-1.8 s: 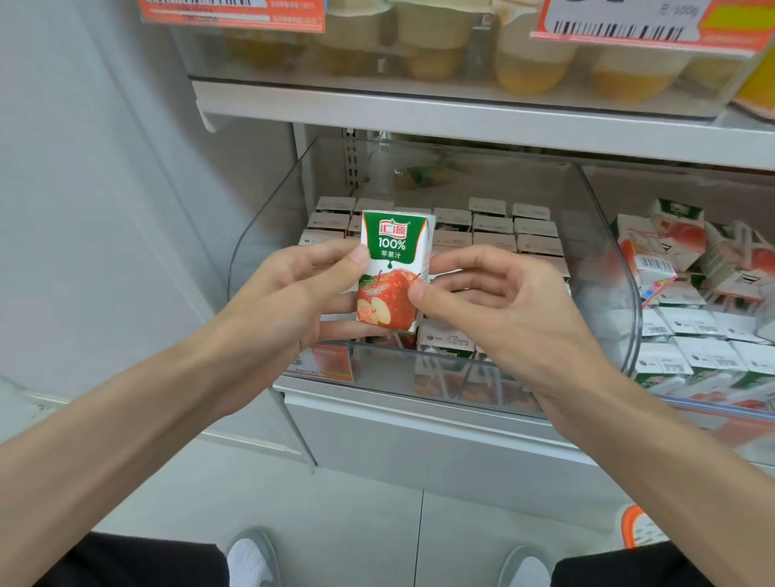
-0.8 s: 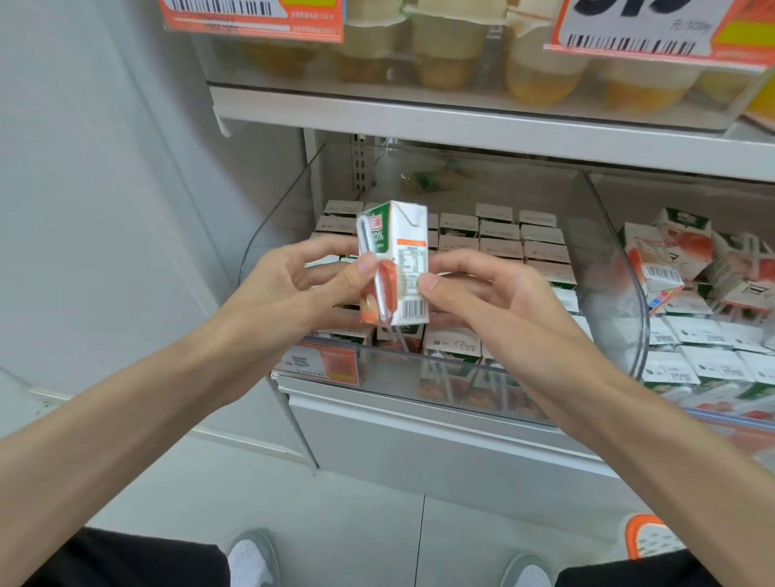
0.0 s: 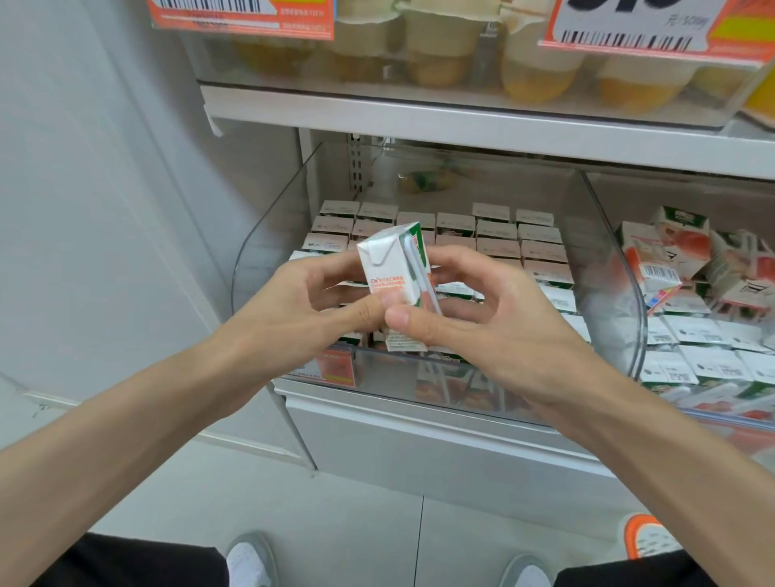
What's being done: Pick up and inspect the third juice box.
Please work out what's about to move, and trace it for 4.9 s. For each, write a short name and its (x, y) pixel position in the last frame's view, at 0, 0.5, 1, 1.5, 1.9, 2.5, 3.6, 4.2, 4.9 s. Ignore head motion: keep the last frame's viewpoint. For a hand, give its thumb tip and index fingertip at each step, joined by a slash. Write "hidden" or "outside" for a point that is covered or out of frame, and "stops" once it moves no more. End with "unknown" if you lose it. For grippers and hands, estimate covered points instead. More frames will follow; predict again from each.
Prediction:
apple juice box: (398, 283) (381, 283) (397, 257) (390, 271) (390, 261) (407, 271) (397, 244) (404, 256) (383, 271)
left hand: (392, 300)/(412, 267) (367, 284)/(355, 275) (364, 268)/(372, 240) (379, 275)/(393, 264) (379, 284)/(393, 259) (377, 260)/(405, 265) (399, 293)/(370, 260) (407, 325)/(389, 235) (406, 303)/(363, 264)
right hand: (392, 320)/(397, 260) (405, 296)/(396, 275) (425, 277)/(424, 260) (401, 298)/(402, 260) (413, 277)/(412, 256) (440, 241)/(410, 272) (433, 266)/(435, 224) (460, 237)/(444, 238) (397, 307)/(401, 268)

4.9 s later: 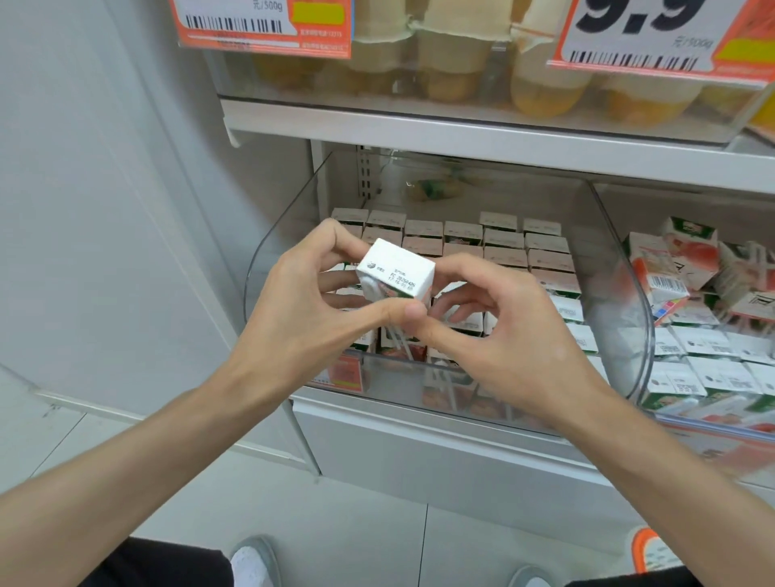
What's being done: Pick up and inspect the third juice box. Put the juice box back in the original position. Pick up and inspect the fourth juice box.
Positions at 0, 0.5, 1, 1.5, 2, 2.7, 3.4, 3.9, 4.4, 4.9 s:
apple juice box: (396, 281) (403, 309) (401, 342) (416, 354) stops
apple juice box: (448, 364) (448, 364) (448, 364) (448, 364) (491, 326) (450, 273) (433, 274) (426, 299) (479, 278) (469, 297)
left hand: (415, 311)/(373, 272) (391, 325)/(402, 271) (390, 351)/(400, 323) (407, 369)/(408, 329) (420, 359)/(424, 295) (400, 270)/(433, 260) (390, 260)/(415, 255) (397, 285)/(409, 256) (427, 268)/(459, 261) (457, 323)/(474, 297)
right hand: (406, 314)/(410, 276) (423, 337)/(416, 297) (414, 348)/(403, 325) (457, 366)/(453, 330) (480, 319)/(479, 291) (473, 295)/(468, 290) (444, 295)/(450, 269) (446, 305)/(439, 308) (483, 293)/(489, 285) (463, 321)/(450, 294)

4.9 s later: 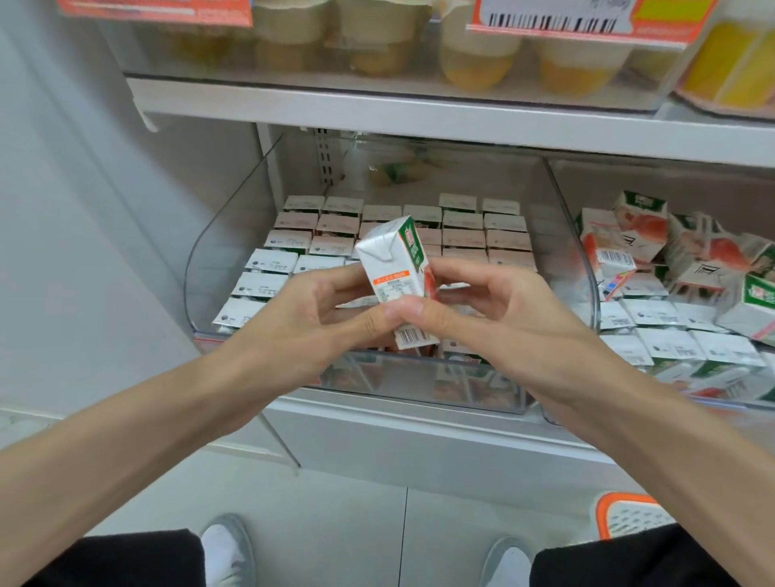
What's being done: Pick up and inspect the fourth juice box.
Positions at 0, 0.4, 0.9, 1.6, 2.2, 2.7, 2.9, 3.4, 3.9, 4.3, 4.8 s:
apple juice box: (398, 282) (385, 268) (384, 264) (376, 262) (381, 265) (366, 265) (375, 253) (381, 262) (392, 269) (393, 260) (383, 251)
left hand: (403, 309)/(422, 281) (361, 287)/(355, 280) (345, 271)/(363, 243) (347, 275)/(354, 271) (354, 276)/(362, 245) (365, 275)/(381, 248) (354, 258)/(377, 251) (359, 270)/(374, 250) (349, 253)/(373, 226) (350, 248)/(385, 226) (361, 286)/(370, 234)
right hand: (406, 306)/(397, 280) (414, 271)/(383, 274) (411, 280)/(403, 283) (402, 279)/(405, 270) (405, 277)/(403, 263) (375, 286)/(378, 267) (395, 267)/(396, 238) (406, 267)/(400, 258) (420, 239)/(399, 247) (427, 234)/(399, 260) (400, 283)/(400, 244)

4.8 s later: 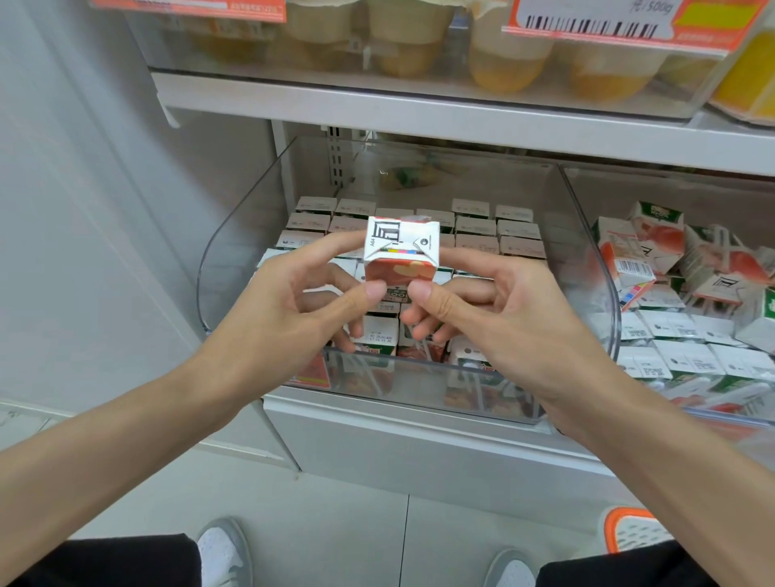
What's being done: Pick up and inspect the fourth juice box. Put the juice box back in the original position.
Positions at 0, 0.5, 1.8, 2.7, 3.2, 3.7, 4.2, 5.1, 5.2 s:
apple juice box: (401, 254) (399, 259) (398, 266) (404, 280) (420, 272) (418, 272) (438, 302) (425, 348) (425, 348)
left hand: (378, 289)/(387, 237) (375, 298)/(385, 240) (400, 317)/(408, 229) (374, 304)/(393, 242) (384, 313)/(390, 245) (392, 303)/(396, 237) (416, 352)/(417, 274) (424, 374)/(421, 324) (431, 370)/(426, 327)
right hand: (418, 287)/(417, 248) (414, 300)/(408, 248) (432, 290)/(414, 221) (398, 324)/(435, 298) (438, 287)/(422, 247) (436, 281)/(431, 227) (453, 323)/(462, 277) (469, 365)/(474, 323) (474, 362)/(480, 324)

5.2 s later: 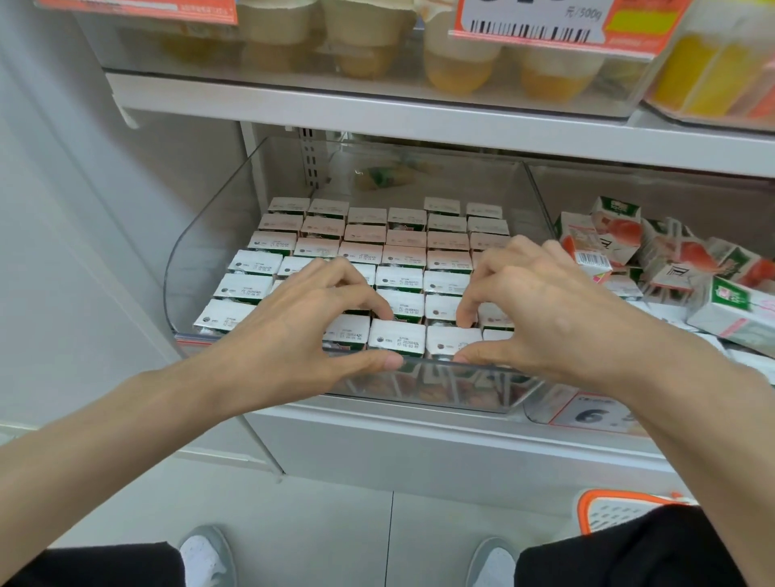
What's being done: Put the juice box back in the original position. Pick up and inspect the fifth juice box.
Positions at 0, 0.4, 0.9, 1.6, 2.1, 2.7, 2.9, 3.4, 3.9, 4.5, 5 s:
apple juice box: (453, 344) (461, 333) (423, 253) (344, 279) (336, 266) (347, 273) (350, 271) (338, 275) (346, 264) (357, 256) (349, 269)
left hand: (400, 363)/(397, 322) (451, 346)/(442, 327) (396, 263)/(403, 232) (318, 273)/(343, 245) (328, 262)/(346, 280) (327, 284)/(326, 283) (323, 270)/(342, 272) (327, 274)/(364, 275) (329, 282)/(339, 268) (322, 267)/(337, 246) (342, 298)/(339, 258)
right hand: (443, 355)/(449, 317) (459, 354)/(463, 318) (456, 282)/(457, 242) (383, 292)/(377, 278) (358, 282)/(360, 265) (360, 291)/(369, 266) (373, 284)/(380, 261) (354, 304)/(366, 278) (373, 285)/(365, 274) (383, 268)/(384, 236) (345, 319)/(368, 253)

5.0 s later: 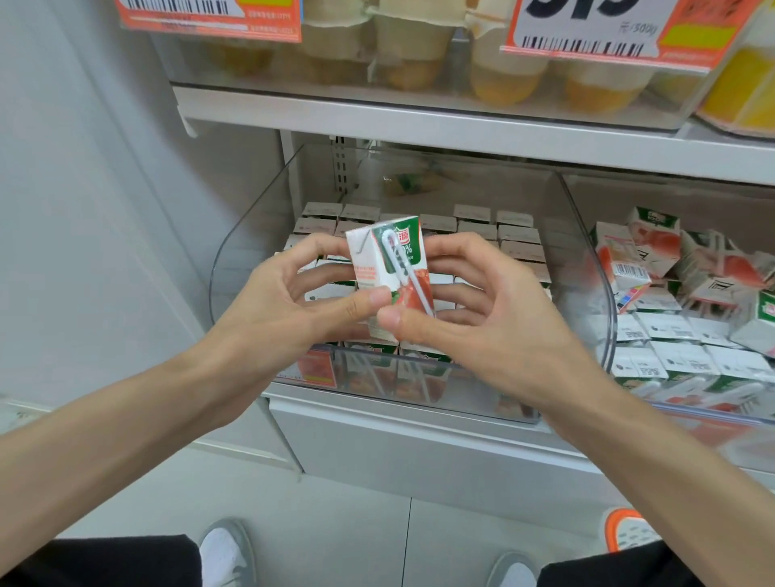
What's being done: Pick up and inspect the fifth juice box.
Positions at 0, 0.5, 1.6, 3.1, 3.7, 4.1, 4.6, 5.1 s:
apple juice box: (391, 274) (397, 274) (400, 272) (401, 261) (385, 260) (395, 253) (387, 284) (387, 258)
left hand: (380, 302)/(376, 263) (377, 297)/(381, 249) (376, 300)/(372, 266) (362, 274)/(365, 241) (344, 264)/(377, 218) (378, 288)/(379, 235) (394, 317)/(385, 274) (365, 282)/(362, 236)
right hand: (385, 323)/(407, 259) (415, 302)/(426, 239) (401, 314)/(420, 262) (426, 288)/(432, 217) (407, 304)/(406, 233) (415, 284)/(406, 243) (409, 269)/(414, 256) (414, 284)/(410, 273)

